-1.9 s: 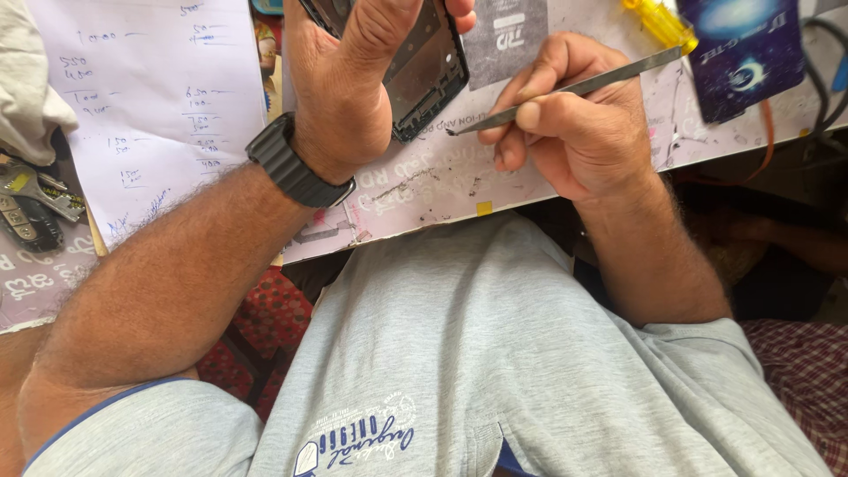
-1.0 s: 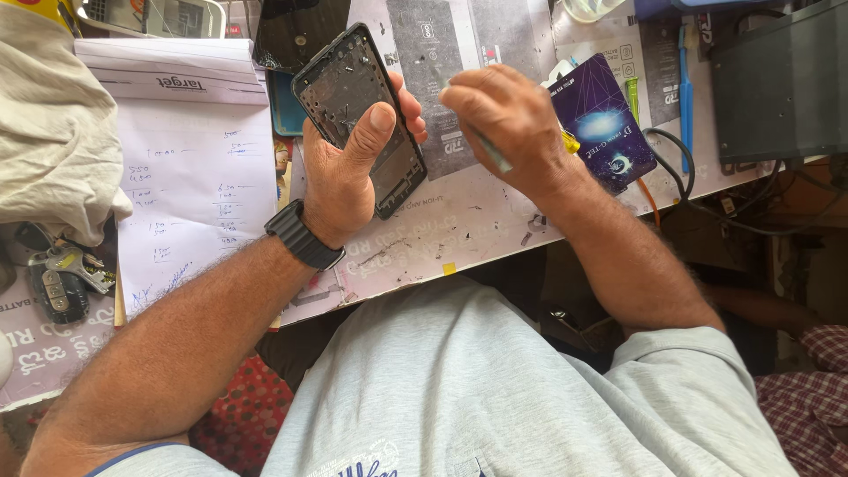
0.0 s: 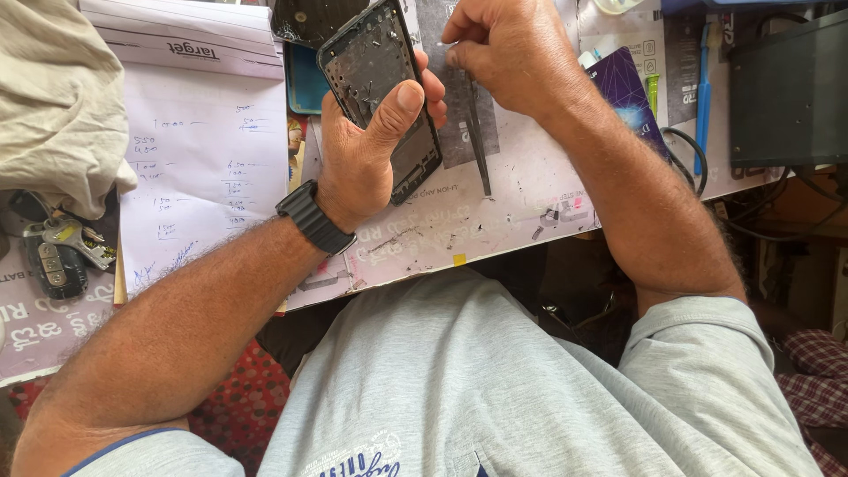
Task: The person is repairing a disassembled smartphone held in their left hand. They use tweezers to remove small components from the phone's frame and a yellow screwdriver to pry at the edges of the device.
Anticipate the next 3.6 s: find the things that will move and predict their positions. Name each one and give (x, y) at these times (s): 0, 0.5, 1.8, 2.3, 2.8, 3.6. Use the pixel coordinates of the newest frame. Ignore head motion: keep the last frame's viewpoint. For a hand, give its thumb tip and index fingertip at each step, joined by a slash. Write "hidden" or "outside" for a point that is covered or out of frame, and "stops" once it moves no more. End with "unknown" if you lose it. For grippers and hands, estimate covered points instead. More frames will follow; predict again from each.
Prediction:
black smartphone frame: (379, 97) (380, 101) (420, 135) (423, 135) (391, 105) (394, 136)
metal tweezers: (476, 133) (476, 133) hidden hidden (458, 143) (537, 183)
left hand: (410, 92)/(429, 70) (411, 95)/(427, 66) (454, 107)/(465, 103) (439, 95)/(467, 107) (365, 73)/(414, 64) (362, 103)/(389, 110)
right hand: (451, 50)/(452, 43) (442, 39)/(452, 46) (441, 29)/(441, 41) unknown

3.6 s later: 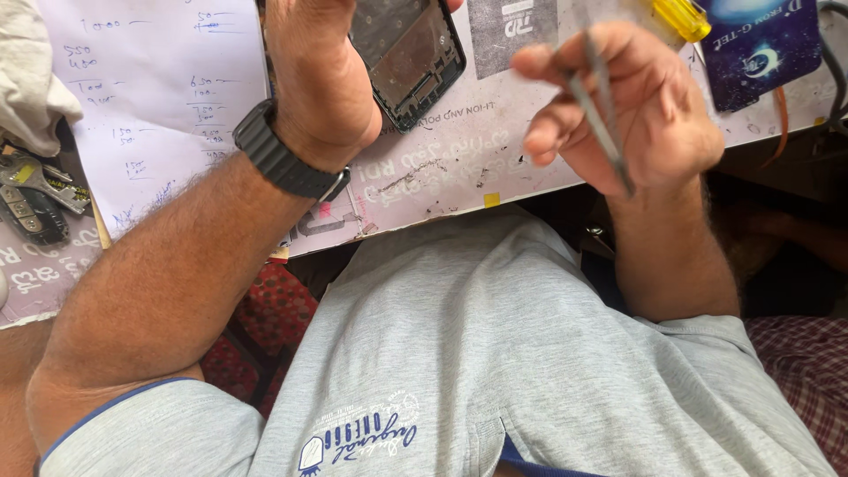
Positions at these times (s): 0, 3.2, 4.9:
black smartphone frame: (391, 33) hidden (406, 50)
metal tweezers: (599, 113) (530, 141) (549, 151)
right hand: (605, 105)/(585, 49) (475, 124)/(496, 128) (470, 136)/(494, 137)

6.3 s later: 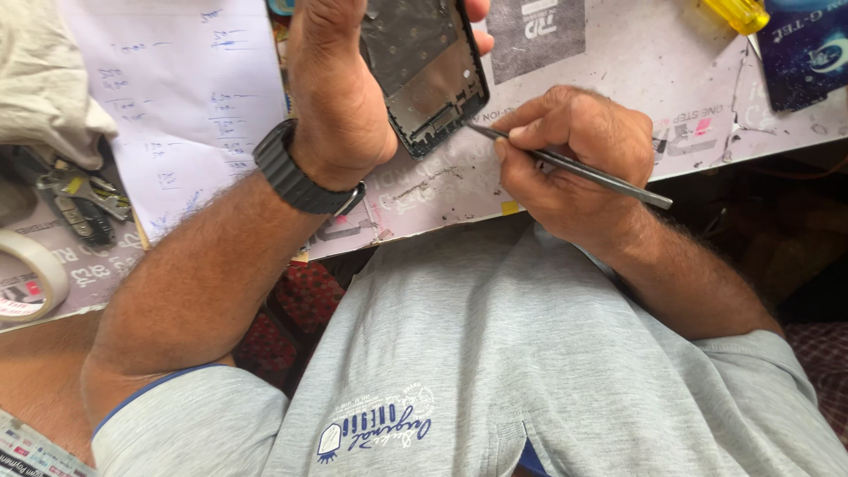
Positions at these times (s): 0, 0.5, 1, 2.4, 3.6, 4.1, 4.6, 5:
black smartphone frame: (417, 53) (420, 49) (418, 45) (420, 48) (389, 20) (421, 116) (420, 94) (419, 85)
metal tweezers: (570, 164) (521, 188) (508, 215) (506, 210) (605, 5) outside outside (621, 97)
left hand: (336, 2)/(430, 3) (316, 10)/(453, 4) (295, 14)/outside (307, 13)/(434, 10) (338, 49)/outside outside (422, 126)/(445, 109) (398, 112)/(392, 112)
right hand: (497, 135)/(523, 142) (433, 158)/(468, 151) (434, 174)/(460, 172) (434, 163)/(459, 171) (517, 28)/(514, 17) (547, 11)/(541, 17) outside (551, 107)/(562, 96)

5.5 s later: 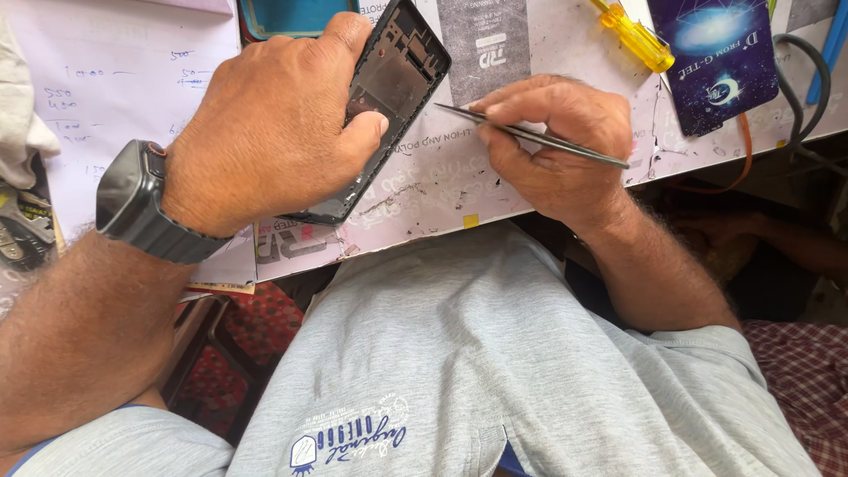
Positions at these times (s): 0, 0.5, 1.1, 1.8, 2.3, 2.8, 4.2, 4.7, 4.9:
metal tweezers: (533, 135) (535, 130) (537, 132) (529, 136) (518, 154) (488, 191) (484, 199) (485, 197) (502, 184)
left hand: (369, 116)/(353, 48) (382, 122)/(352, 65) (377, 123)/(351, 72) (371, 125)/(349, 75) (374, 124)/(354, 51) (380, 115)/(363, 60) (379, 121)/(365, 57) (379, 122)/(365, 47) (383, 119)/(365, 49)
right hand: (480, 123)/(500, 114) (481, 110)/(509, 113) (490, 108)/(515, 115) (483, 114)/(505, 121) (470, 127)/(485, 144) (446, 160)/(461, 173) (448, 159)/(461, 175) (454, 152)/(466, 172) (445, 157)/(468, 168)

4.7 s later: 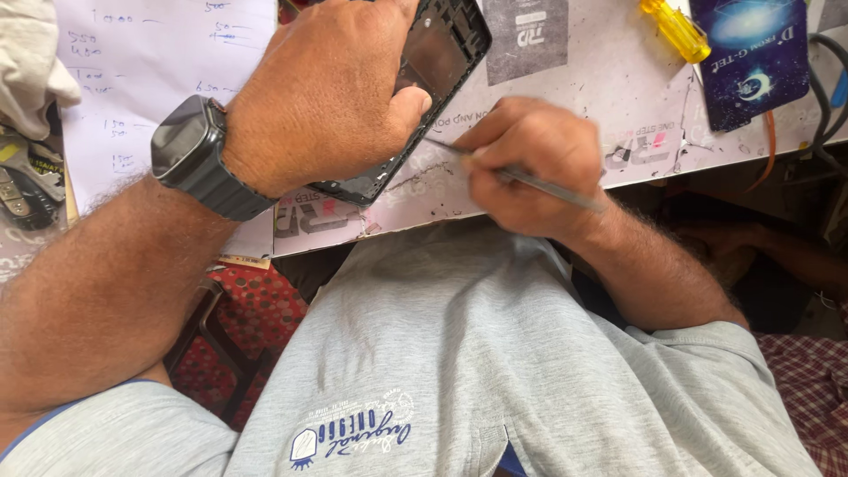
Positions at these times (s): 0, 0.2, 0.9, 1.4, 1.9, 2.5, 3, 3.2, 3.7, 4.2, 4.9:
metal tweezers: (514, 175) (535, 161) (562, 110) (564, 121) (569, 114) (577, 98) (572, 100) (581, 98) (578, 104) (581, 99) (573, 102)
left hand: (413, 92)/(407, 13) (419, 89)/(408, 13) (411, 91)/(393, 29) (412, 90)/(394, 33) (406, 89)/(391, 25) (411, 95)/(393, 35) (407, 92)/(387, 33) (410, 90)/(393, 29) (406, 92)/(390, 42) stops
right hand: (485, 128)/(498, 148) (478, 131)/(503, 142) (523, 75)/(548, 86) (517, 89)/(542, 99) (519, 82)/(539, 98) (531, 70)/(556, 83) (528, 76)/(552, 86) (533, 77)/(555, 87) (535, 76)/(563, 83) (539, 76)/(560, 86) (528, 83)/(551, 90)

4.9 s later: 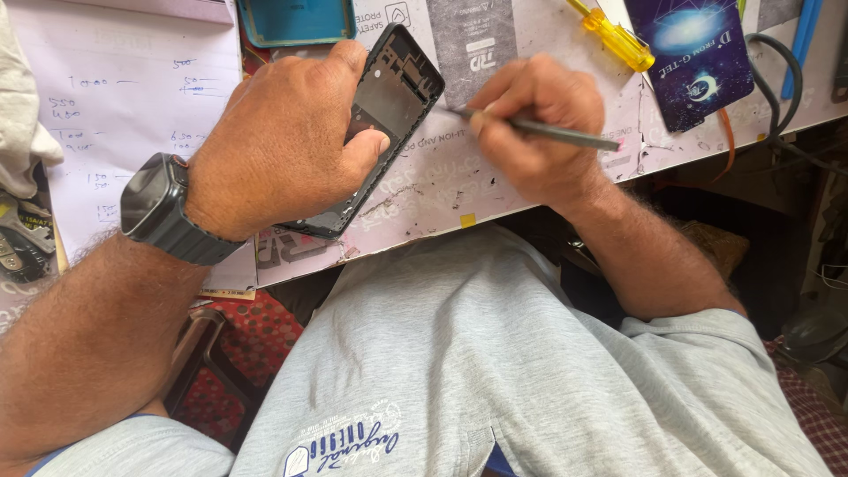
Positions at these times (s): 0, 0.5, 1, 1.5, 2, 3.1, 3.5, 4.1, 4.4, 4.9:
metal tweezers: (527, 126) (529, 126) (532, 124) (537, 121) (536, 129) (529, 134) (529, 136) (527, 146) (526, 143) (506, 161)
right hand: (484, 112)/(505, 117) (489, 112)/(508, 114) (489, 104)/(508, 109) (488, 108)/(509, 110) (492, 113)/(513, 117) (490, 110)/(509, 116) (485, 110)/(508, 116) (484, 114)/(507, 125) (482, 117)/(506, 123) (466, 128)/(485, 133)

